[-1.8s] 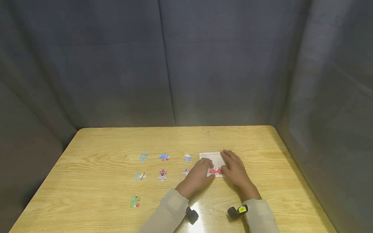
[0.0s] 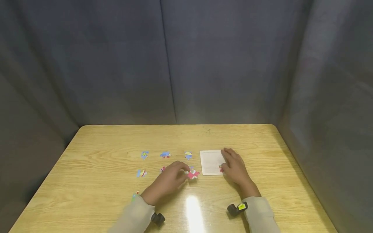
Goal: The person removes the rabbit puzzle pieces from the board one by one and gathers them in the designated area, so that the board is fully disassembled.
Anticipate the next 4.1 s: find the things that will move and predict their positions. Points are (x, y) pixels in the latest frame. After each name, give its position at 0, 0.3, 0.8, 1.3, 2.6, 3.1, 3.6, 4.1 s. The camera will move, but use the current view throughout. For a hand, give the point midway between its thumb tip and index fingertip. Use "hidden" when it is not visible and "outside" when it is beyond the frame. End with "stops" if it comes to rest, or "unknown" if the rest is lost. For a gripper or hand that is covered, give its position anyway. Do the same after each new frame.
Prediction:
pink and white puzzle piece: (193, 174) (181, 182) (171, 195) (171, 195) (164, 197) (164, 197) (165, 196) hidden
left hand: (190, 170) (178, 177) (170, 185) (170, 188) (164, 192) (164, 192) (168, 189) (194, 176)

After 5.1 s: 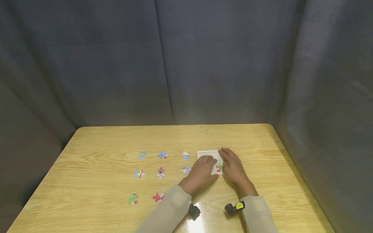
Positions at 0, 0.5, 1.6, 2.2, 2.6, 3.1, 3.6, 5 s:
green and pink corner puzzle piece: (220, 169) (219, 169) (219, 168) (218, 169) (208, 173) (195, 189) (188, 196) (187, 199)
left hand: (216, 165) (218, 164) (218, 164) (216, 164) (207, 169) (195, 183) (186, 190) (186, 193)

